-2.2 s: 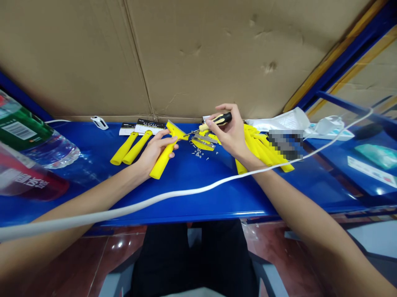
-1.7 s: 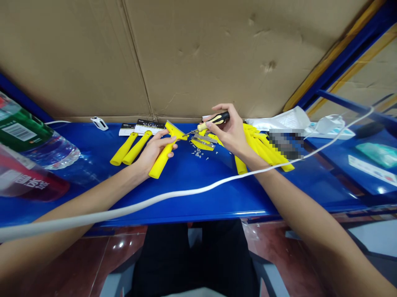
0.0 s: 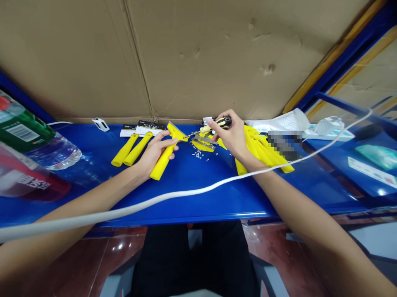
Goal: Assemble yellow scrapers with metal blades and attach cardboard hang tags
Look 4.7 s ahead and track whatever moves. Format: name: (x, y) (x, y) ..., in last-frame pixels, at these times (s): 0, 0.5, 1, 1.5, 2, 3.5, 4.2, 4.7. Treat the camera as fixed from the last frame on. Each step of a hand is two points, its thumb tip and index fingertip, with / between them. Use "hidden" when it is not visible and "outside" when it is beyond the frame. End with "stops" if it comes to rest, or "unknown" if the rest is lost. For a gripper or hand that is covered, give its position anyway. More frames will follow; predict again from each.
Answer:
yellow scraper: (167, 154) (156, 140) (157, 141) (165, 148) (166, 152) (172, 164) stops
black and yellow screwdriver: (212, 126) (215, 120) (185, 164) (178, 170) stops
left hand: (180, 141)/(173, 132) (166, 124)/(159, 117) (169, 125)/(162, 117) (177, 134)/(171, 126) (179, 136)/(175, 126) (192, 147)/(189, 140) (196, 149)/(193, 142) (196, 150)/(193, 143)
right hand: (207, 120)/(219, 123) (204, 130)/(209, 122) (193, 169)/(177, 170) (199, 151)/(187, 148) (206, 162)/(207, 160) (196, 137)/(194, 141) (193, 139)/(195, 139) (190, 144)/(196, 141)

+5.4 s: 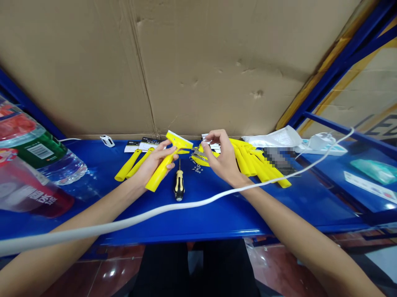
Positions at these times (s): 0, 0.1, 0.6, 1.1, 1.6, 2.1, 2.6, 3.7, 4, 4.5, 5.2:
black and yellow screwdriver: (179, 183) (179, 183) (183, 179) (212, 136) (207, 139) (209, 139) (208, 144) stops
left hand: (178, 149)/(174, 140) (172, 145)/(168, 137) (172, 146)/(166, 139) (180, 155)/(175, 146) (180, 156)/(177, 147) (182, 157)/(178, 149) (181, 157)/(177, 149) stops
right hand: (204, 143)/(205, 140) (196, 157)/(189, 156) (184, 180)/(175, 182) (204, 139)/(217, 127) (204, 140)/(215, 130) (205, 142)/(215, 130) (199, 145)/(210, 131) (200, 147)/(208, 137) stops

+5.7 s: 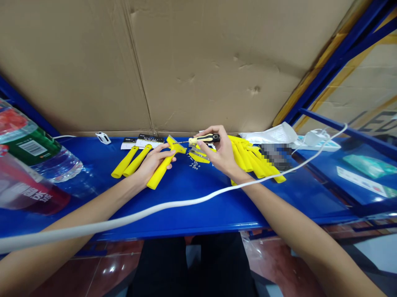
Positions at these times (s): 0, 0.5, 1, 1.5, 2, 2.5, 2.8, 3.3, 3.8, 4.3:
right hand: (198, 142)/(205, 134) (196, 141)/(206, 134) (198, 141)/(209, 132) (199, 143)/(208, 132) (197, 141)/(205, 135) (198, 140)/(207, 135) (197, 144)/(205, 135) (196, 145)/(205, 135) (198, 143)/(205, 138) (197, 144)/(202, 143)

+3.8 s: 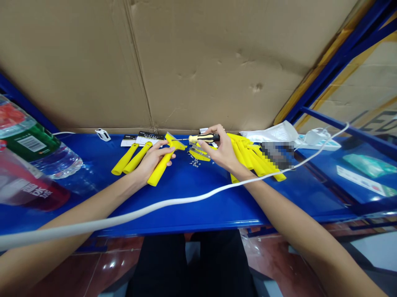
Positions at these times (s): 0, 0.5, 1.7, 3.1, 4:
yellow scraper: (164, 163) (164, 161) (164, 163) (165, 163) (149, 140)
left hand: (176, 150)/(170, 142) (176, 149)/(169, 141) (177, 149)/(169, 142) (178, 149)/(169, 142) (158, 128)/(151, 119)
right hand: (198, 141)/(206, 136) (197, 142)/(203, 141) (197, 140)/(208, 135) (197, 135)/(206, 144) (196, 143)/(193, 136)

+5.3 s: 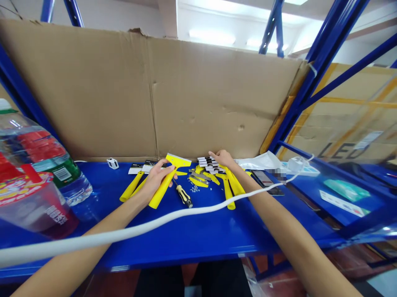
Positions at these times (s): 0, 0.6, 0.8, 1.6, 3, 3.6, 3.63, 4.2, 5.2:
yellow scraper: (166, 182) (167, 185) (167, 187) (170, 189) (161, 171) (198, 141) (200, 140) (203, 156) (212, 174)
black and white cardboard hang tag: hidden (205, 164) (211, 156) (212, 152) (208, 153) (197, 160) (198, 159) (205, 149) (206, 154)
left hand: (177, 166)/(173, 163) (179, 169)/(175, 166) (179, 170)/(175, 167) (183, 173)/(180, 168) (161, 155)/(166, 159) (205, 133)/(199, 129) (206, 133)/(201, 129) (209, 147)/(206, 145) (208, 159)/(213, 150)
right hand: (211, 154)/(214, 151) (210, 163)/(213, 162) (214, 159)/(219, 161) (214, 156)/(221, 158) (211, 158)/(212, 153) (203, 165)/(201, 157) (204, 164)/(202, 156) (220, 151)/(213, 149) (206, 160)/(206, 165)

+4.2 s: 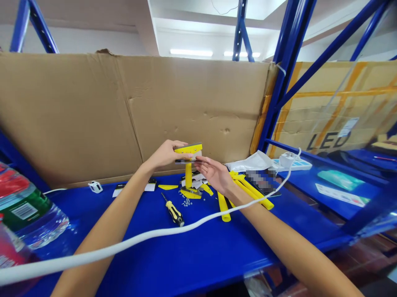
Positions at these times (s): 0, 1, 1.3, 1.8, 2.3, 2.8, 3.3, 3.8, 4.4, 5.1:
yellow scraper: (189, 167) (199, 186) (195, 181) (196, 172) (194, 172) (194, 168) (192, 176) (175, 182) (136, 203) (136, 209)
black and white cardboard hang tag: (190, 159) (191, 164) (188, 160) (193, 159) (189, 157) (189, 164) (182, 167) (168, 162) (143, 181) (147, 185)
left hand: (194, 156)/(191, 154) (193, 169)/(198, 158) (185, 161)/(187, 157) (190, 146)/(195, 147) (186, 158)/(191, 144) (195, 145)/(197, 150) (187, 162)/(190, 147) (174, 156)/(170, 152) (152, 177)/(155, 175) (161, 183)/(165, 180)
right hand: (206, 159)/(199, 157) (190, 171)/(193, 176) (204, 159)/(185, 184) (188, 171)/(193, 176) (189, 174)/(188, 169) (190, 174)/(202, 154) (185, 180)/(193, 160) (174, 203)/(172, 173) (170, 219)/(166, 205) (188, 195)/(191, 192)

